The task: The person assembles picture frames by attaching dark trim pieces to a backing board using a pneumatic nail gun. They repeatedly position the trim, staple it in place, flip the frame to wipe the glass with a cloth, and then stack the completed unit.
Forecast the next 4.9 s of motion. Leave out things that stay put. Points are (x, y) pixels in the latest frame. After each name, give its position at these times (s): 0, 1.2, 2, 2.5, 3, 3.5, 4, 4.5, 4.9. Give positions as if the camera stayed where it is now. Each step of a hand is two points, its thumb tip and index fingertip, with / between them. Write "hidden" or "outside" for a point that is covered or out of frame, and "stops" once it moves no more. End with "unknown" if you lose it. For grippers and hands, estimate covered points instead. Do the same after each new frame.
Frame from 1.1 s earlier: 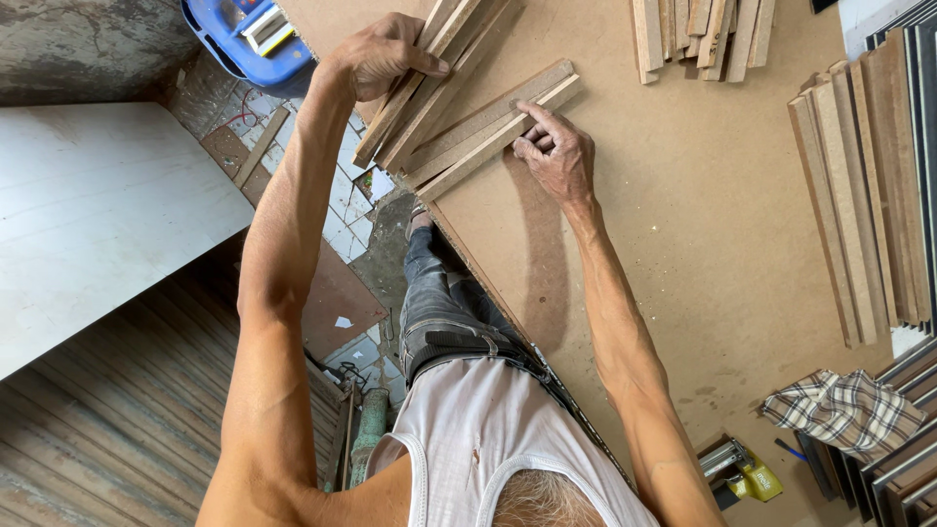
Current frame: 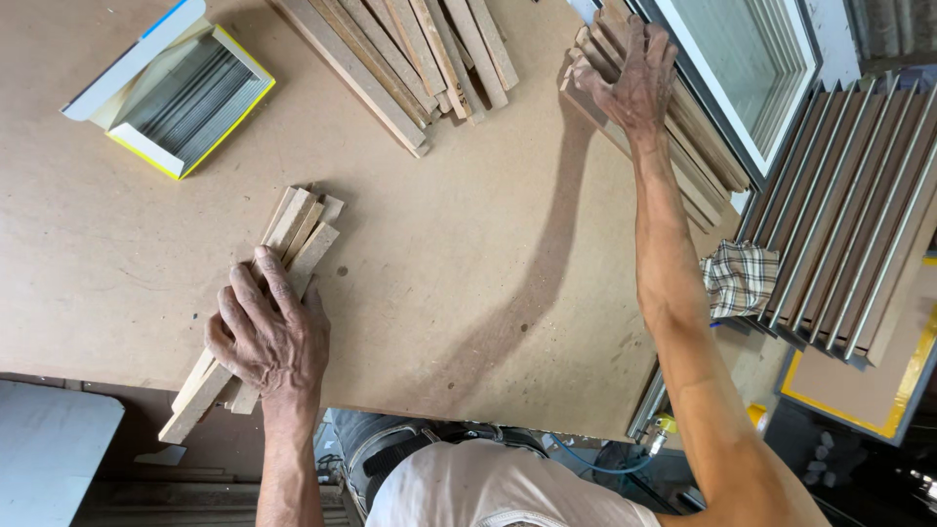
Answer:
bunch of short wooden strips: (256, 310) (261, 318) (299, 286) stops
gray and white picture frame with glass: (739, 70) (739, 70) (760, 89) (770, 98) (763, 135) (523, 311) (579, 337) (562, 321) (562, 321)
yellow pneumatic nail gun: (656, 413) (656, 413) (656, 413) (656, 413) (656, 413) (656, 413) (665, 379) (686, 423) (664, 424)
left hand: (308, 282)/(258, 253) (320, 295)/(274, 264) (353, 237)/(300, 208) outside outside (327, 290)/(292, 301) (573, 246)/(591, 221) (592, 233)/(603, 219) (639, 175)/(666, 153)

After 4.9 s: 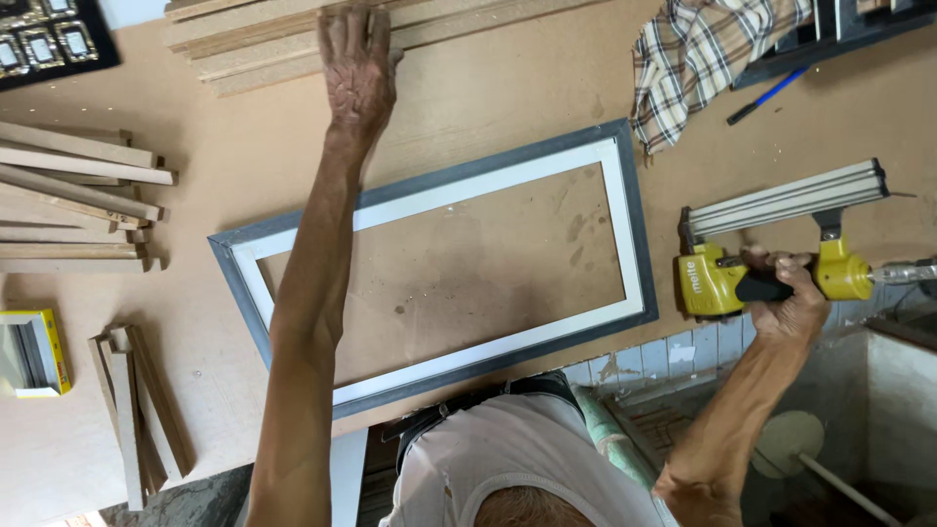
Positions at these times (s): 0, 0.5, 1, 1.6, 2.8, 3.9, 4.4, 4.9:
yellow pneumatic nail gun: (761, 263) (743, 267) (739, 265) (733, 264) (623, 226) (519, 252) (452, 278) (407, 282)
long wooden strip: (403, 32) (378, 132) (429, 192) (421, 194) (420, 205) (421, 200) (426, 190) (424, 198)
left hand: (405, 38)/outside (389, 131)/(385, 119) (413, 203)/(414, 191) (425, 187)/(431, 182) (497, 183)/(505, 170) (446, 191)/(455, 183) (380, 191)/(395, 185) (356, 220)/(358, 204)
right hand: (778, 267)/(799, 261) (752, 267)/(777, 261) (746, 261)/(762, 259) (737, 271)/(751, 265) (644, 232)/(654, 229) (548, 261)/(553, 257) (478, 270)/(484, 258) (452, 287)/(458, 274)

